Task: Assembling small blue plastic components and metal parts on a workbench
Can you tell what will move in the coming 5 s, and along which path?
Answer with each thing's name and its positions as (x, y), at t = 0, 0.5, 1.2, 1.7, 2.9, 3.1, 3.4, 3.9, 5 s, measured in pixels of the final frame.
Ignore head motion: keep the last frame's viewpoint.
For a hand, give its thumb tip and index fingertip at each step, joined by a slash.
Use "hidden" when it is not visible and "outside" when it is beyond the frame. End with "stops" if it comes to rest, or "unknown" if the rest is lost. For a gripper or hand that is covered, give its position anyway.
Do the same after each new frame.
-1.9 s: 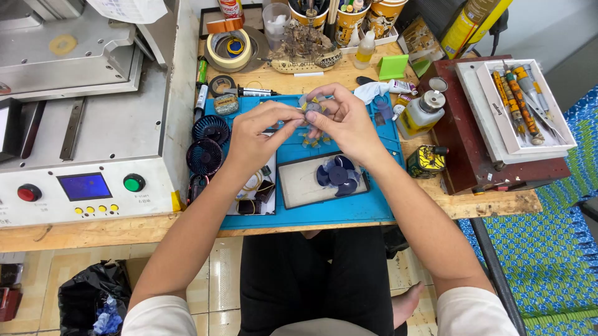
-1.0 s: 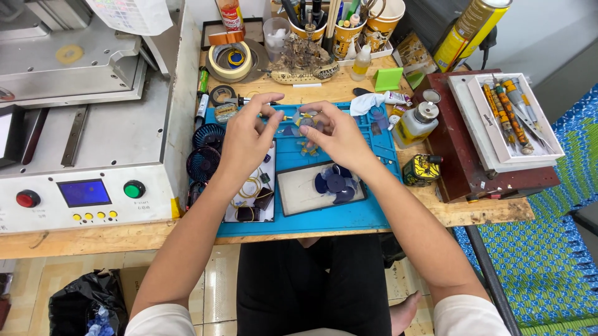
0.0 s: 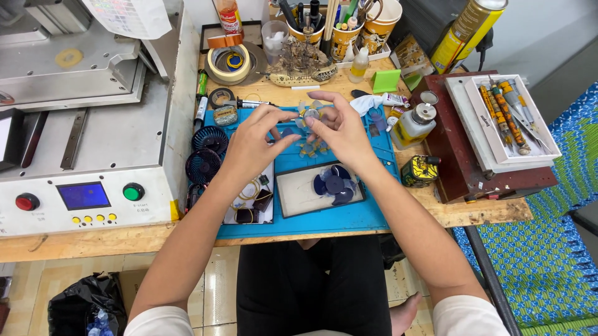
small translucent fan rotor with yellow-marked blades: (310, 116) (307, 119) (306, 122) (304, 123) stops
left hand: (294, 138)/(296, 116) (292, 136)/(293, 123) (288, 133)/(291, 124) (288, 128)/(293, 115) stops
right hand: (307, 121)/(310, 95) (305, 124)/(305, 100) (302, 128)/(300, 109) (303, 127)/(301, 118) (299, 132)/(294, 122) stops

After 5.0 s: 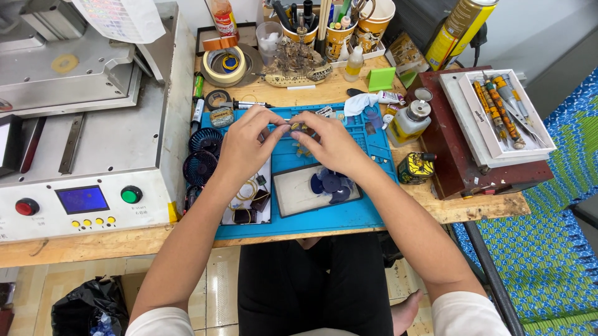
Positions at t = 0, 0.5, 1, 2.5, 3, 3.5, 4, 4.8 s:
small translucent fan rotor with yellow-marked blades: (296, 127) (302, 116) (312, 113) (293, 112) (295, 113) (299, 116) stops
left hand: (283, 125)/(283, 125) (287, 123)/(281, 103) (293, 137)/(292, 102) (293, 127)/(286, 100) (294, 128)/(286, 101) (297, 132)/(294, 103) stops
right hand: (294, 130)/(287, 119) (300, 122)/(297, 113) (307, 115)/(305, 107) (304, 118)/(299, 109) (303, 120)/(300, 110) (302, 119)/(300, 103) (303, 121)/(303, 102) (306, 114)/(306, 91)

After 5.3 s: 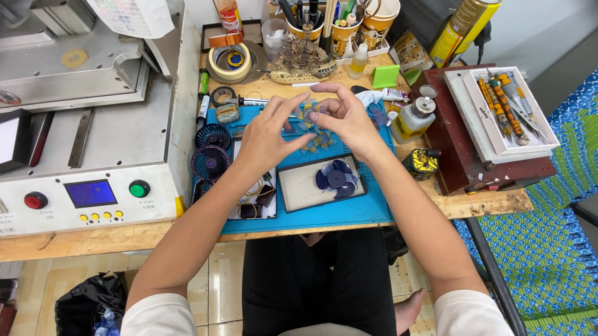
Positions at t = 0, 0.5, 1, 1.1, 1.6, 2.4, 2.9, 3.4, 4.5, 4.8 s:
left hand: (310, 137)/(308, 95) (306, 134)/(307, 100) (306, 131)/(302, 97) (307, 133)/(305, 99) (309, 136)/(307, 103) (312, 138)/(307, 100) (311, 135)/(304, 114) (309, 134)/(308, 95) (306, 136)/(306, 102) (305, 135)/(303, 102)
right hand: (310, 116)/(314, 86) (307, 121)/(310, 88) (307, 120)/(310, 90) (308, 120)/(310, 91) (308, 122)/(310, 91) (312, 117)/(321, 79) (320, 108)/(333, 74) (316, 110)/(327, 74) (308, 121)/(315, 83) (309, 120)/(315, 85)

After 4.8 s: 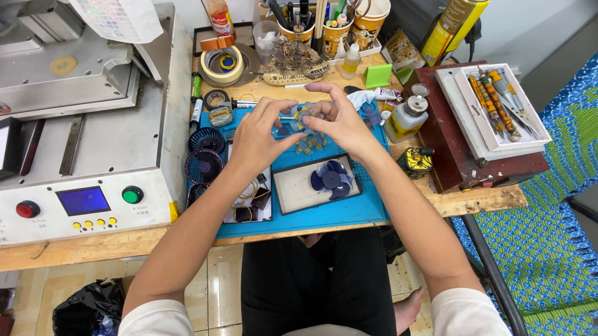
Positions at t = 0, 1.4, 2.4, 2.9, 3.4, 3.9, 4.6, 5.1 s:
left hand: (299, 136)/(296, 104) (296, 130)/(300, 126) (278, 121)/(294, 113) (279, 121)/(297, 99) (279, 122)/(295, 111) (282, 121)/(295, 115) (281, 126)/(301, 102) (280, 127)/(295, 123)
right hand: (302, 122)/(307, 86) (309, 114)/(317, 78) (307, 117)/(313, 81) (302, 124)/(307, 85) (306, 118)/(311, 79) (310, 111)/(319, 73) (301, 127)/(305, 89) (311, 113)/(318, 77)

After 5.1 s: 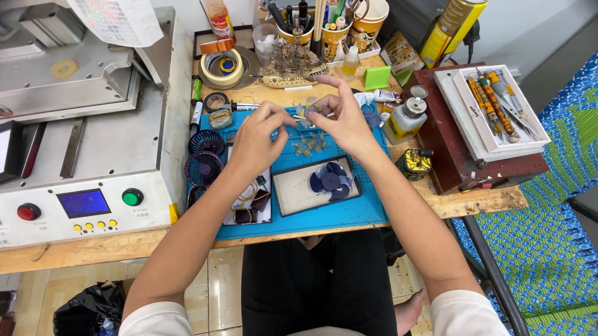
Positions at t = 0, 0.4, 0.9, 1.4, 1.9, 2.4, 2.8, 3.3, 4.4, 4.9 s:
small translucent fan rotor with yellow-marked blades: (307, 113) (303, 122) (299, 122) (301, 123) (310, 113) (307, 116) stops
left hand: (280, 129)/(295, 125) (294, 142)/(303, 106) (294, 138)/(298, 105) (297, 141)/(301, 103) (294, 136)/(299, 110) (295, 131)/(297, 123) (297, 132)/(296, 125) (296, 131)/(296, 126) (296, 132)/(297, 126) (296, 136)/(301, 102)
right hand: (310, 115)/(317, 79) (300, 130)/(302, 90) (301, 129)/(304, 88) (300, 129)/(304, 87) (311, 114)/(324, 72) (308, 118)/(317, 76) (308, 118)/(316, 78) (310, 119)/(317, 80) (310, 119)/(317, 80) (305, 123)/(313, 79)

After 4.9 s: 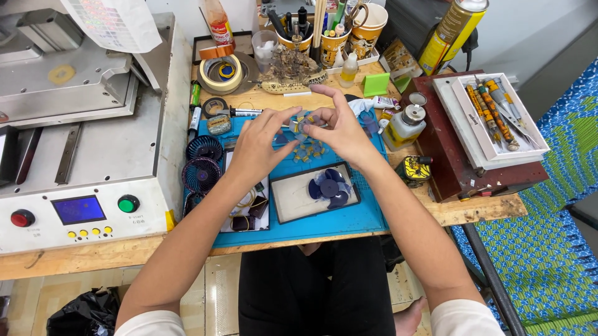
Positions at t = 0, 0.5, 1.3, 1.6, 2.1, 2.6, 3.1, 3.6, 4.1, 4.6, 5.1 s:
small translucent fan rotor with yellow-marked blades: (303, 125) (305, 124) (303, 122) (313, 132) (308, 175) (308, 175) (308, 175) (306, 180) (306, 178) stops
left hand: (294, 143)/(299, 109) (294, 142)/(292, 111) (299, 140)/(293, 106) (295, 131)/(293, 112) (274, 114)/(263, 129) (282, 150)/(272, 147) (311, 197)/(313, 163) (315, 195)/(310, 184) (313, 187)/(314, 180) (312, 186)/(313, 177) (311, 180)/(309, 175)
right hand: (303, 130)/(312, 87) (304, 129)/(311, 88) (315, 109)/(293, 100) (313, 110)/(298, 99) (314, 113)/(307, 105) (305, 131)/(300, 125) (311, 125)/(308, 122) stops

